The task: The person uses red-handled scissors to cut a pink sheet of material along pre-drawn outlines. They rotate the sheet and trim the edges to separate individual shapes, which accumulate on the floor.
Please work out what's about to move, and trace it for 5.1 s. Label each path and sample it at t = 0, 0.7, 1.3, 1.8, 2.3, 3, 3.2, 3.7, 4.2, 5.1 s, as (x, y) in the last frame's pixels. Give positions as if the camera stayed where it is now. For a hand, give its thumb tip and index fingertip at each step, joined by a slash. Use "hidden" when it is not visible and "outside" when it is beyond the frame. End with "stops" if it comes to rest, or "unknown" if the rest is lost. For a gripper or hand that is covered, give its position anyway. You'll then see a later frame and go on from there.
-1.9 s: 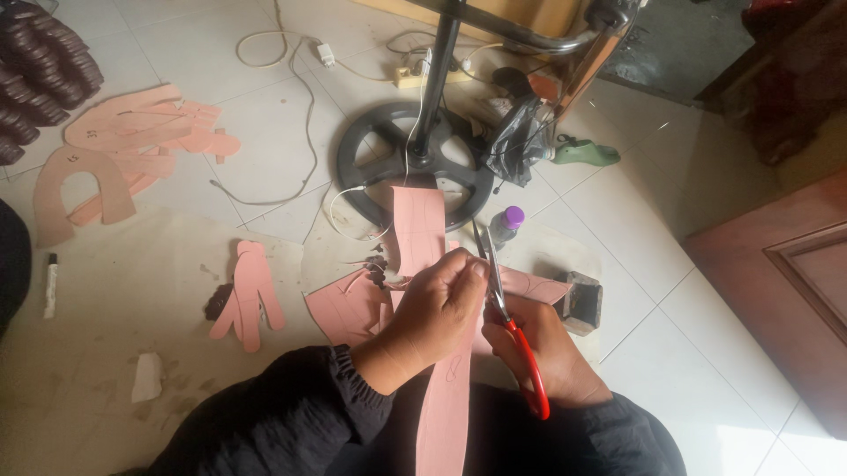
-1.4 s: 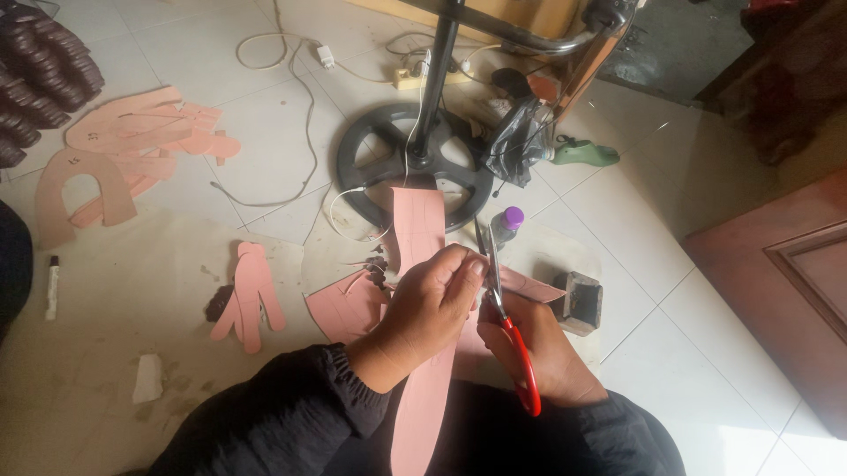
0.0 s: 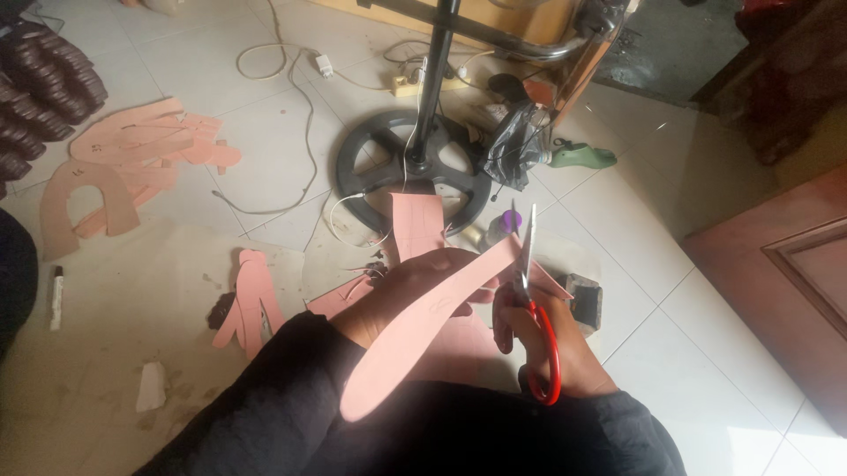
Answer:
red-handled scissors: (525, 296) (502, 308) (503, 307) (504, 307) (505, 307) (502, 310) (496, 308) (492, 317) stops
long rounded pink strip: (423, 320) (389, 321) (388, 324) (382, 320) (376, 306) (359, 286) (359, 262) (359, 238) (356, 237) (346, 240)
left hand: (466, 268)/(487, 274) (484, 272)/(503, 265) (478, 271)/(495, 257) (476, 273)/(492, 259) (478, 278)/(502, 277) (472, 274)/(491, 270) (468, 269)/(480, 268) stops
right hand: (508, 312)/(502, 324) (483, 324)/(484, 318) (486, 325)/(487, 330) (486, 326)/(490, 334) (487, 330)/(491, 332) (486, 333)/(493, 334) (475, 327)/(481, 327) (473, 331)/(475, 336) (466, 342)/(462, 326) (478, 337)/(481, 337)

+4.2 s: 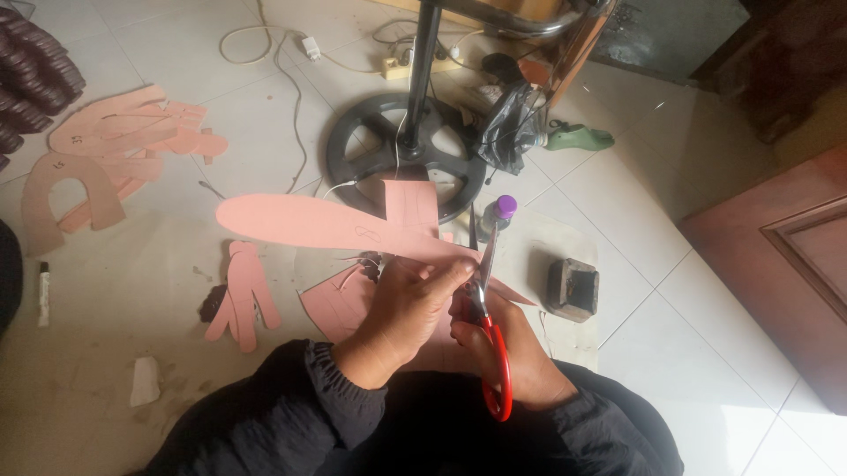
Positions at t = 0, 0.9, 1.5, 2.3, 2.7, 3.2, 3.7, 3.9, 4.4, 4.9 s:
red-handled scissors: (483, 311) (489, 308) (486, 311) (482, 315) (482, 312) (554, 266) (527, 269) (506, 287) (493, 303) (492, 309)
long rounded pink strip: (344, 227) (334, 231) (335, 199) (355, 184) (366, 185) (495, 294) (474, 318) (454, 321) (446, 341) (446, 351)
left hand: (466, 266)/(478, 263) (464, 263)/(474, 258) (454, 266)/(462, 265) (451, 273)/(463, 271) (442, 279)/(451, 273) (453, 382)/(456, 369) (473, 285)/(476, 271) (457, 251)/(461, 257) (444, 249)/(445, 249) (452, 261)/(447, 263)
right hand: (460, 331)/(456, 315) (471, 326)/(475, 327) (473, 327)/(482, 328) (466, 334)/(475, 336) (472, 329)/(482, 342) (514, 260)/(495, 271) (487, 278)/(485, 284) (470, 307)/(465, 291) (479, 328)/(467, 328) (478, 333)/(470, 333)

